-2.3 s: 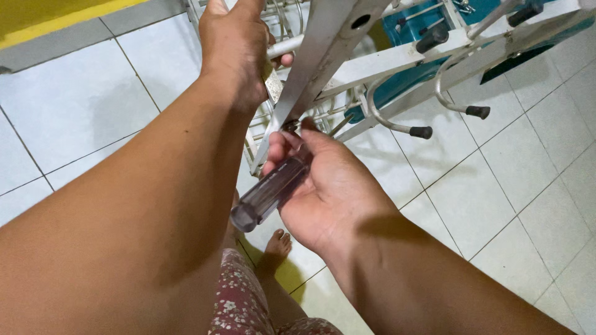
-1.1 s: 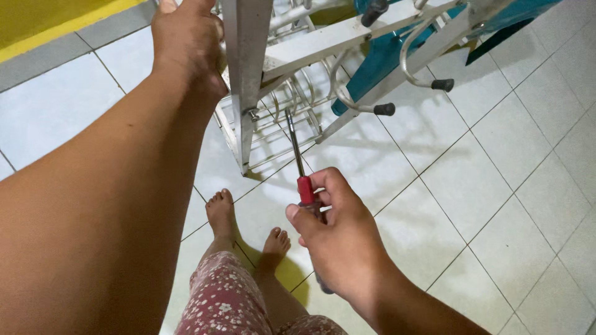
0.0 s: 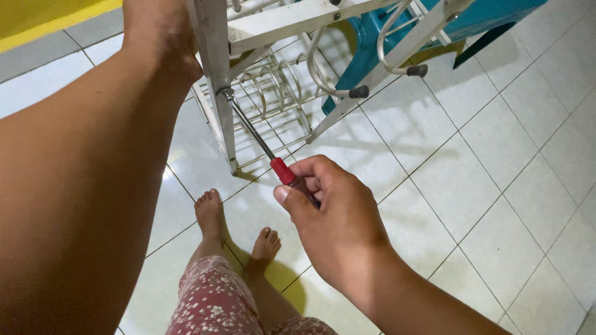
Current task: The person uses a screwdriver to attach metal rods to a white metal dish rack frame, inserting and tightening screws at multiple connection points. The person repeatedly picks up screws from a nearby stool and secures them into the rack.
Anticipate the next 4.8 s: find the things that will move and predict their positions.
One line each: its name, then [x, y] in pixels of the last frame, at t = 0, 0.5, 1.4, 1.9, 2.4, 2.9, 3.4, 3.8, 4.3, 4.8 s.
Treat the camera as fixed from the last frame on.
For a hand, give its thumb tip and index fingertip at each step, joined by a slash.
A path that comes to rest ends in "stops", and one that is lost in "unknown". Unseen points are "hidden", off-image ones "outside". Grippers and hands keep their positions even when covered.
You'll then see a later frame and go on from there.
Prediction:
screwdriver with clear handle and red collar: [284, 173] [287, 174] [275, 181] [280, 170] [280, 155] [278, 158] [265, 155] [258, 144] [258, 147] [262, 147]
white metal dish rack: [284, 61] [276, 55] [268, 58] [273, 53] [261, 48] [264, 45] [261, 44] [259, 35] stops
small silver screw: [227, 93] [227, 94] [207, 110] [221, 93] [216, 87] [217, 88] [208, 82] [202, 73] [202, 72] [207, 71]
right hand: [278, 191]/[283, 179] [291, 179]/[301, 188] [296, 180]/[299, 194] [293, 178]/[304, 193] [293, 193]/[310, 180] [295, 195]/[306, 189] [287, 185]/[288, 198] [271, 178]/[283, 180] [271, 160]/[272, 176] [295, 164]/[281, 190]

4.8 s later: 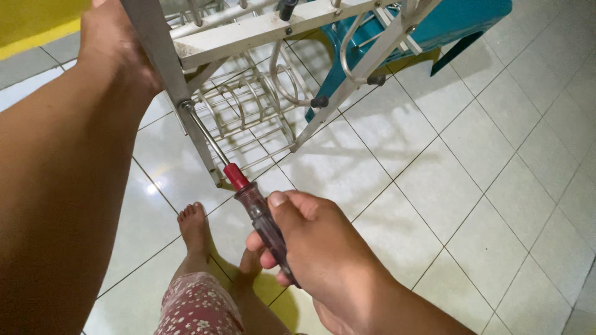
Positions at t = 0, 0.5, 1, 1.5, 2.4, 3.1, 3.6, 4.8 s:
screwdriver with clear handle and red collar: [240, 182] [248, 172] [242, 171] [241, 175] [253, 163] [262, 169] [264, 170] [248, 171]
white metal dish rack: [253, 65] [257, 60] [252, 62] [254, 60] [242, 58] [243, 63] [241, 66] [231, 65]
left hand: outside outside outside outside outside/[148, 0] outside outside outside/[63, 8]
right hand: [273, 202]/[258, 228] [283, 192]/[282, 209] [259, 216]/[282, 212] [258, 220]/[269, 219] [266, 194]/[280, 197] [281, 201]/[287, 204] [274, 200]/[288, 201] [272, 196]/[261, 201]

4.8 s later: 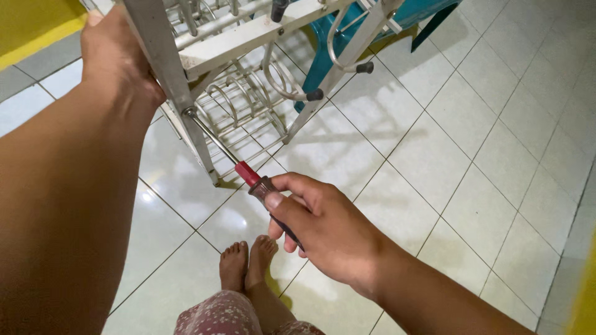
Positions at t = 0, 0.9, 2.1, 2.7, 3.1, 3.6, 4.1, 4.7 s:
screwdriver with clear handle and red collar: [250, 176] [263, 180] [285, 175] [422, 176] [461, 80] outside outside outside
white metal dish rack: [248, 65] [225, 70] [128, 15] stops
small silver screw: [190, 112] [172, 127] [172, 127] hidden hidden hidden hidden hidden
left hand: outside/[88, 19] [105, 40]/[108, 36] [145, 143]/[142, 150] [355, 130]/[345, 129] [411, 58]/[408, 61] outside outside outside
right hand: [271, 202]/[262, 205] [287, 201]/[277, 200] [301, 199]/[288, 193] [439, 206]/[414, 207] [472, 98]/[452, 113] outside outside outside

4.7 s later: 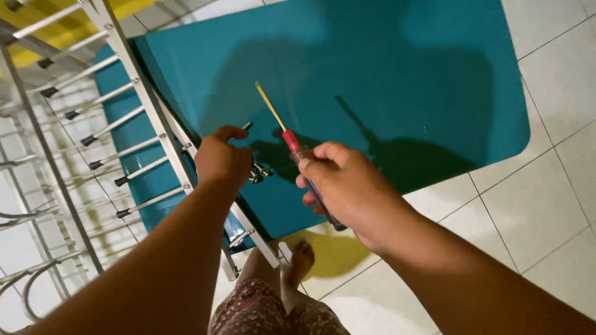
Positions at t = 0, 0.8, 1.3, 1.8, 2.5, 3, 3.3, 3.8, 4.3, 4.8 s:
screwdriver with clear handle and red collar: [293, 145] [311, 121] [331, 146] [246, 239] outside outside outside outside outside outside
white metal dish rack: [37, 195] [37, 195] [37, 195] [37, 195] outside outside outside outside outside outside
small silver screw: [246, 128] [283, 122] [275, 153] [263, 203] outside outside outside outside outside outside
left hand: [244, 154]/[243, 138] [273, 131]/[273, 130] [315, 175]/[309, 184] [210, 274]/[218, 275] outside outside outside outside outside outside
right hand: [299, 159]/[299, 168] [309, 143]/[314, 148] [322, 197]/[319, 187] [232, 295]/[242, 281] outside outside outside outside outside outside

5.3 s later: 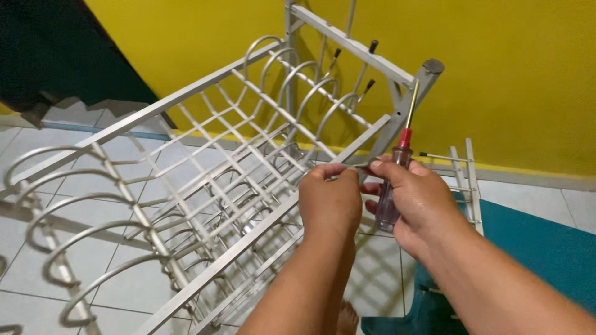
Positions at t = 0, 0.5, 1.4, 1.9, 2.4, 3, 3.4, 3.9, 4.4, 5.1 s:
screwdriver with clear handle and red collar: [404, 145] [414, 127] [377, 116] [397, 136] [370, 201] [397, 240] [403, 264] [393, 279] [380, 302] [379, 303]
white metal dish rack: [219, 181] [177, 202] [162, 218] [183, 213] [182, 218] [180, 247] [201, 251] [238, 266] [258, 284] [264, 285]
small silver screw: [361, 167] [372, 157] [352, 150] [365, 172] [341, 240] [360, 299] [373, 317] [363, 325] outside outside
left hand: [352, 169]/[347, 170] [315, 174]/[316, 190] [277, 198]/[280, 192] [301, 188]/[307, 187] [303, 222]/[289, 225] [294, 259]/[303, 253] [273, 292]/[285, 293] [275, 311]/[282, 311] [289, 322]/[282, 311] [309, 309]/[260, 297]
right hand: [376, 167]/[376, 163] [388, 157]/[388, 151] [361, 150]/[361, 143] [376, 175]/[377, 165] [352, 245]/[353, 225] [384, 298]/[369, 283] [397, 309]/[384, 296] [386, 318]/[375, 306] outside/[364, 327] outside/[360, 326]

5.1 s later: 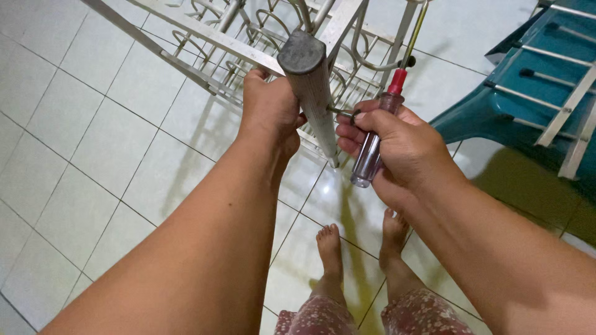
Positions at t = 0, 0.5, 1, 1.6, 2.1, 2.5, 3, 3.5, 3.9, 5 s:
screwdriver with clear handle and red collar: [395, 89] [381, 88] [368, 84] [351, 121] [349, 121] [347, 122] [345, 120] [352, 115] [350, 113] [372, 63]
white metal dish rack: [275, 37] [277, 39] [273, 46] [268, 53] [270, 50] [273, 58] [266, 48] [265, 44] [257, 51] [263, 57]
small silver screw: [344, 113] [338, 114] [332, 114] [334, 114] [334, 113] hidden hidden hidden hidden [327, 97]
left hand: [313, 73]/[273, 62] [317, 75]/[271, 67] [302, 62]/[293, 62] [305, 64]/[300, 70] [282, 53]/[278, 62] [274, 50]/[276, 58] [271, 55]/[277, 62] [269, 50]/[278, 58] [288, 53]/[312, 79] [274, 62]/[301, 74]
right hand: [364, 118]/[362, 110] [350, 113]/[351, 106] [341, 116]/[337, 106] [329, 88]/[315, 101] [331, 88]/[322, 102] [324, 84]/[308, 97] [321, 82]/[314, 92] [334, 75]/[322, 84] [329, 69]/[315, 84] [334, 100]/[333, 100]

